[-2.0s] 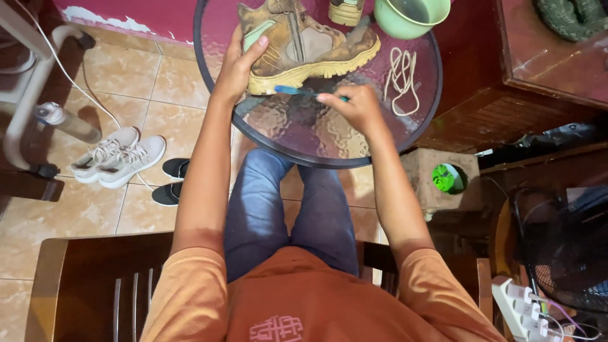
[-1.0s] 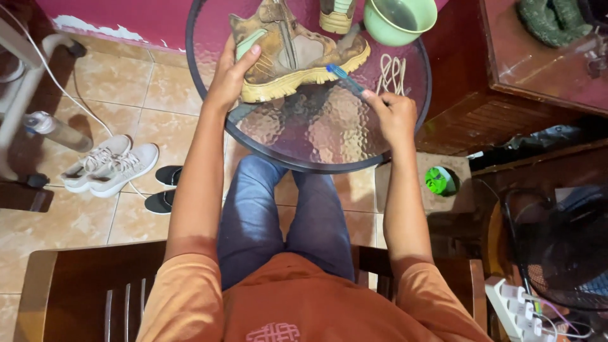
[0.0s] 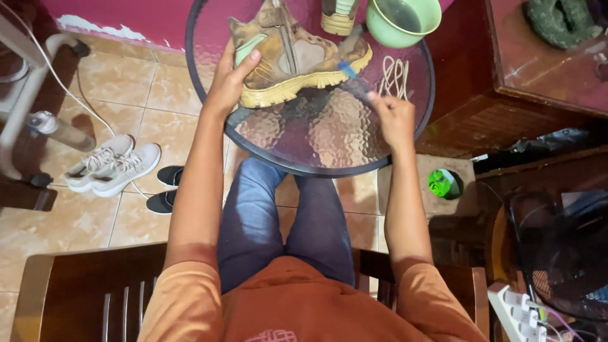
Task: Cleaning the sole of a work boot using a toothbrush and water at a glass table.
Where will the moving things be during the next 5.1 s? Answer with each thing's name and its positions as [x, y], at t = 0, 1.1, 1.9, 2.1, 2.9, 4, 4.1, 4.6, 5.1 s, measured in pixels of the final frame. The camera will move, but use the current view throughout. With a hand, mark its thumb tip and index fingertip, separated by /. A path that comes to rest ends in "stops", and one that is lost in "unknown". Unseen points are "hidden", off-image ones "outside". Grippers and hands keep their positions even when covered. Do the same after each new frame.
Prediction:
blue toothbrush: [357, 83] [381, 68] [379, 70] [352, 83] [369, 75] [355, 83] [345, 91] [354, 89] [374, 79]
right hand: [371, 94]/[386, 118] [388, 86]/[384, 111] [386, 91]/[393, 120] [362, 105]/[370, 135] [378, 96]/[379, 123] [367, 104]/[379, 131] [357, 109]/[372, 135] [365, 106]/[375, 130] [382, 98]/[383, 116]

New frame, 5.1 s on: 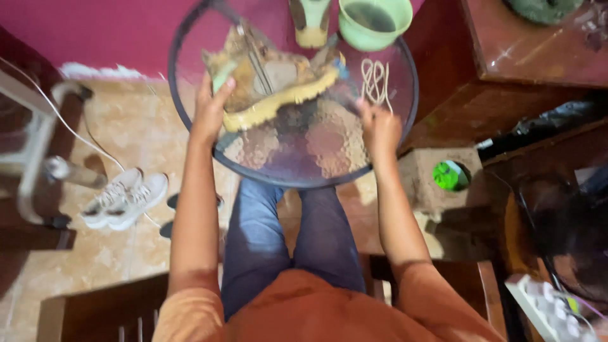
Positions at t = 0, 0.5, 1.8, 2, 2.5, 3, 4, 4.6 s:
blue toothbrush: [351, 85] [355, 78] [347, 86] [357, 86] [356, 76] [351, 76] [332, 103] [363, 92]
left hand: [238, 78]/[220, 59] [239, 81]/[220, 58] [242, 86]/[224, 57] [242, 86]/[226, 59] [243, 84]/[225, 53] [245, 84]/[227, 54] [239, 83]/[222, 58] [241, 85]/[233, 59]
right hand: [361, 103]/[366, 119] [361, 100]/[364, 117] [353, 105]/[355, 125] [363, 106]/[367, 129] [361, 97]/[359, 114] [359, 98]/[360, 117] [338, 126]/[350, 141] [378, 96]/[386, 108]

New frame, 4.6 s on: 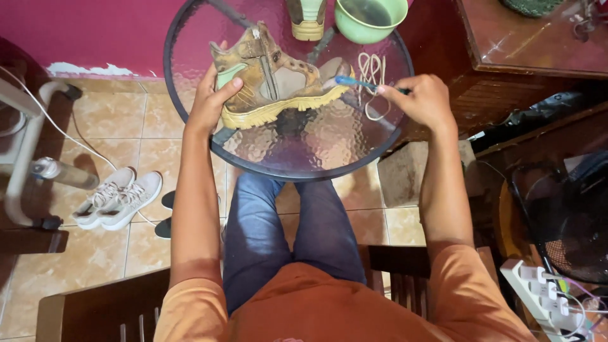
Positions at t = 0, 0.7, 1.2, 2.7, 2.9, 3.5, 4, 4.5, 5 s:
tan work boot with yellow sole: [278, 80] [290, 90] [316, 100] stops
blue toothbrush: [363, 85] [351, 109] [366, 120] [379, 107] [403, 96] [384, 113] [399, 105] [398, 95] [401, 84]
left hand: [241, 79]/[232, 54] [252, 83]/[240, 48] [285, 104]/[265, 69] [282, 101]/[266, 80] [283, 100]/[267, 80] [285, 103]/[276, 79] stops
right hand: [378, 88]/[386, 100] [364, 108]/[375, 107] [382, 119]/[398, 122] [395, 110]/[432, 123] [421, 99]/[434, 108] [401, 110]/[418, 118] [416, 104]/[433, 105] [411, 99]/[423, 117] [415, 89]/[433, 113]

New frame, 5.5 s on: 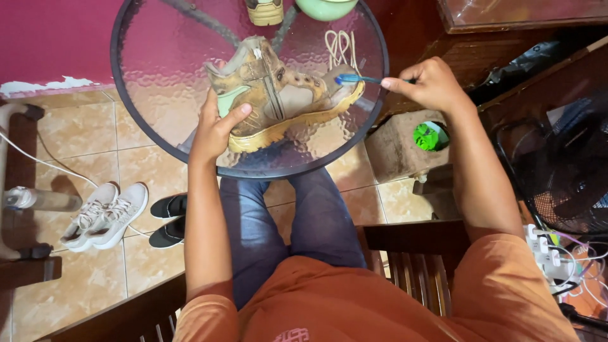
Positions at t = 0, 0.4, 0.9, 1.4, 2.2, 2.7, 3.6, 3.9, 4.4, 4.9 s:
tan work boot with yellow sole: [283, 97] [280, 94] [277, 88] [274, 86] [277, 91] [278, 90] [242, 84] [254, 85] [245, 80] [250, 82]
blue toothbrush: [367, 80] [371, 77] [365, 78] [369, 59] [355, 83] [353, 81] outside [356, 2] [354, 48] [306, 92]
left hand: [246, 105]/[233, 77] [245, 102]/[234, 80] [242, 100]/[228, 80] [238, 96]/[227, 77] [240, 100]/[225, 80] [240, 100]/[227, 76] [204, 97]/[191, 73] [216, 95]/[197, 65] [219, 92]/[188, 66] [222, 95]/[194, 64]
right hand: [383, 80]/[416, 97] [385, 80]/[414, 96] [381, 87]/[393, 101] [382, 66]/[410, 88] [371, 87]/[390, 106] [369, 85]/[385, 100] outside [372, 10]/[379, 15] [366, 77]/[361, 78] [316, 125]/[314, 108]

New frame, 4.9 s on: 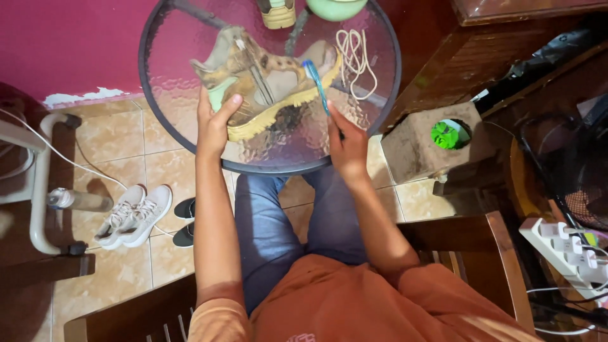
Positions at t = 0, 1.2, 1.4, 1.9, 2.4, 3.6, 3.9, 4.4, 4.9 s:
tan work boot with yellow sole: [268, 84] [263, 81] [263, 80] [261, 79] [259, 75] [258, 76] [260, 78] [264, 80] [265, 82]
blue toothbrush: [320, 90] [296, 95] [313, 88] [310, 92] [293, 101] [299, 85] [301, 80] [303, 79] [293, 91]
left hand: [242, 96]/[216, 69] [237, 93]/[218, 72] [238, 93]/[218, 73] [235, 91]/[213, 72] [229, 85]/[210, 70] [230, 89]/[210, 72] [235, 91]/[215, 71] [237, 94]/[215, 71] [237, 96]/[214, 70]
right hand: [331, 122]/[328, 106] [317, 133]/[308, 119] [324, 126]/[316, 109] [327, 126]/[320, 112] [317, 136]/[315, 142] [316, 116]/[307, 103] [315, 113]/[310, 98] [319, 112]/[313, 98] [311, 126]/[306, 110]

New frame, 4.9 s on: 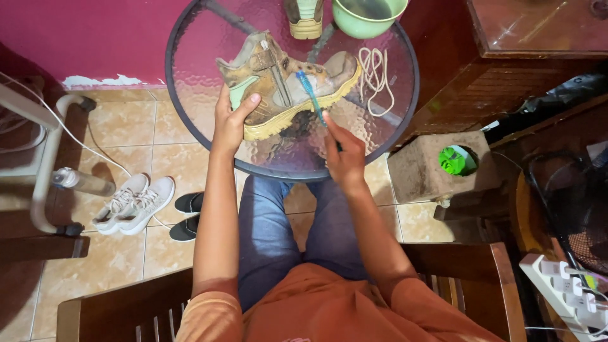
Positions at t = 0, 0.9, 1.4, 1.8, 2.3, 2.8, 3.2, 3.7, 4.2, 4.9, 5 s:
tan work boot with yellow sole: [288, 85] [287, 85] [288, 85] [285, 84] [287, 85] [288, 86] [284, 85] [288, 85] [296, 68] [282, 85] [281, 84]
blue toothbrush: [313, 98] [312, 96] [308, 98] [300, 108] [316, 84] [310, 103] [315, 107] [331, 86] [335, 88] [332, 93] [329, 93]
left hand: [259, 96]/[240, 68] [260, 95]/[239, 67] [260, 95]/[241, 69] [260, 94]/[239, 68] [264, 100]/[241, 69] [257, 99]/[235, 74] [260, 95]/[235, 67] [272, 105]/[234, 62] [300, 65]/[278, 32] [283, 79]/[293, 69] [281, 80]/[291, 70]
right hand: [327, 134]/[325, 118] [328, 125]/[325, 112] [324, 134]/[319, 119] [321, 142]/[316, 127] [329, 113]/[325, 98] [323, 140]/[320, 124] [331, 140]/[327, 124] [340, 115]/[338, 99] [344, 117]/[344, 100] [343, 121]/[342, 105] [342, 123]/[343, 105]

